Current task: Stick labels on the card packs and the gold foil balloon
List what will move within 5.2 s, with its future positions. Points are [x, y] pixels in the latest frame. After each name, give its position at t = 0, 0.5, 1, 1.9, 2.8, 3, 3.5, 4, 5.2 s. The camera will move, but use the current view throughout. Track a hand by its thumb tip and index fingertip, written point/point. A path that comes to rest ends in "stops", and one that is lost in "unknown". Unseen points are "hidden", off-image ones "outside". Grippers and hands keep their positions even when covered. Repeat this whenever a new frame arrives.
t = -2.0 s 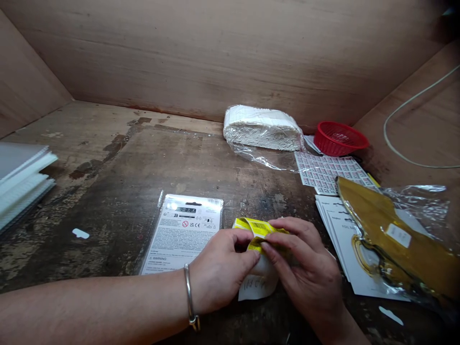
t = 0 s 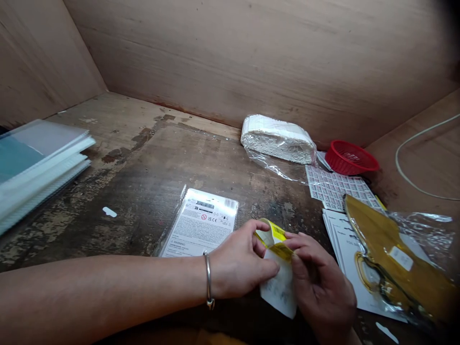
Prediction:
yellow barcode label strip: [277, 265] [281, 259] [257, 256] stops
yellow barcode label: [280, 251] [272, 240] [262, 229] [207, 233] [200, 242] [200, 242] [202, 241] [200, 241] [198, 238]
left hand: [279, 268]/[271, 231] [277, 224]/[284, 237] [169, 254]/[189, 241] [172, 262]/[182, 242] [172, 263]/[181, 242] [172, 262]/[181, 242] [172, 263]/[182, 241] [172, 259]/[189, 240] [156, 233]/[167, 210]

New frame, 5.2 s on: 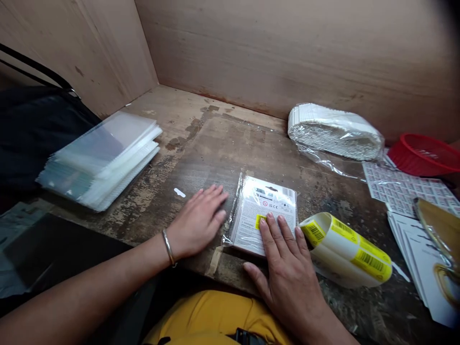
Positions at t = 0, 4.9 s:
left hand: [229, 213]/[232, 194] outside
right hand: [251, 259]/[262, 224] [400, 261]/[417, 247]

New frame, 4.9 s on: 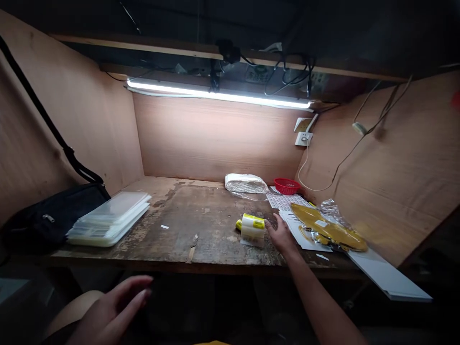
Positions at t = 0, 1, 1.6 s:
left hand: [162, 280]/[164, 273] [245, 222]/[246, 219] [248, 214]/[248, 211]
right hand: [267, 220]/[271, 214] [261, 224]/[255, 222] [263, 221]/[254, 216]

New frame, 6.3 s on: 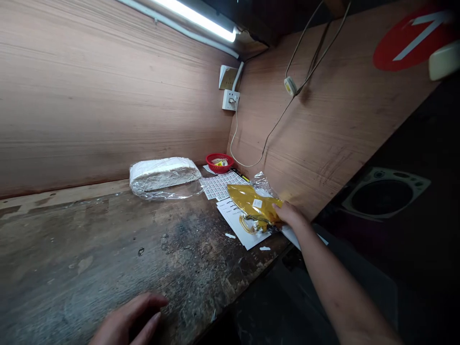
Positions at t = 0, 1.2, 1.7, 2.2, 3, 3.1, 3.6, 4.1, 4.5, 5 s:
gold foil balloon in clear bag: [255, 206] [252, 205] [254, 205] [245, 198] [167, 307] [158, 304] [122, 316] [128, 308] [117, 306] [105, 287]
right hand: [274, 205]/[278, 204] [277, 203]/[280, 202] [272, 192]/[274, 192] [268, 176]/[268, 177] [185, 242]/[189, 228] [179, 243]/[185, 230] [186, 222]/[185, 238] [184, 248]/[187, 249] [173, 247]/[182, 242] [169, 284]/[160, 290]

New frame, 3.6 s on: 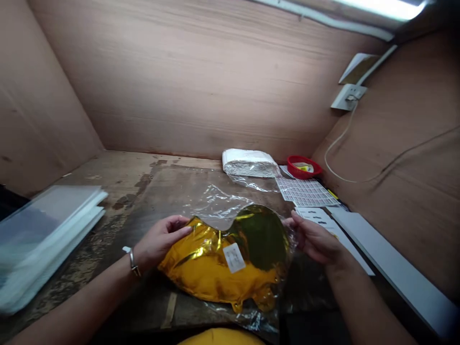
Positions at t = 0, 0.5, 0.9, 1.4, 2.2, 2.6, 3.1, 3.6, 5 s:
gold foil balloon in clear bag: [229, 257] [223, 253] [221, 248] [211, 231] [210, 233] [210, 231] [211, 232] [217, 239] [217, 242]
left hand: [197, 229]/[195, 228] [196, 229]/[192, 227] [194, 221]/[191, 219] [173, 224]/[175, 221] [225, 303]/[231, 285] [224, 300]/[233, 283] [225, 304]/[231, 283] [225, 208]/[227, 200] [228, 199]/[226, 197]
right hand: [290, 212]/[284, 225] [274, 233]/[275, 235] [274, 228]/[275, 227] [262, 256]/[256, 256] [247, 273]/[242, 272] [237, 272]/[234, 277] [243, 263]/[245, 269] [233, 201]/[234, 199] [231, 203]/[231, 206]

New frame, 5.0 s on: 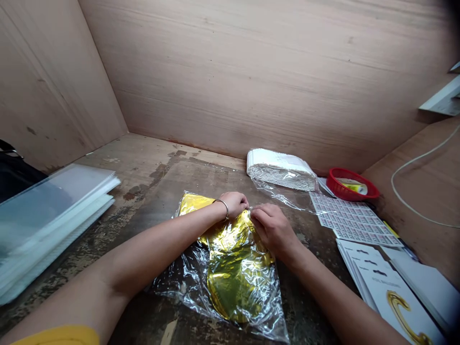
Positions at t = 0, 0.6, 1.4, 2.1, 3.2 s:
left hand: [249, 209]/[246, 206] [247, 231]/[255, 221] [242, 245]/[253, 236] [240, 306]/[253, 279] [262, 315]/[261, 319]
right hand: [255, 219]/[253, 223] [265, 242]/[263, 249] [267, 314]/[276, 337] outside [259, 292]/[261, 283]

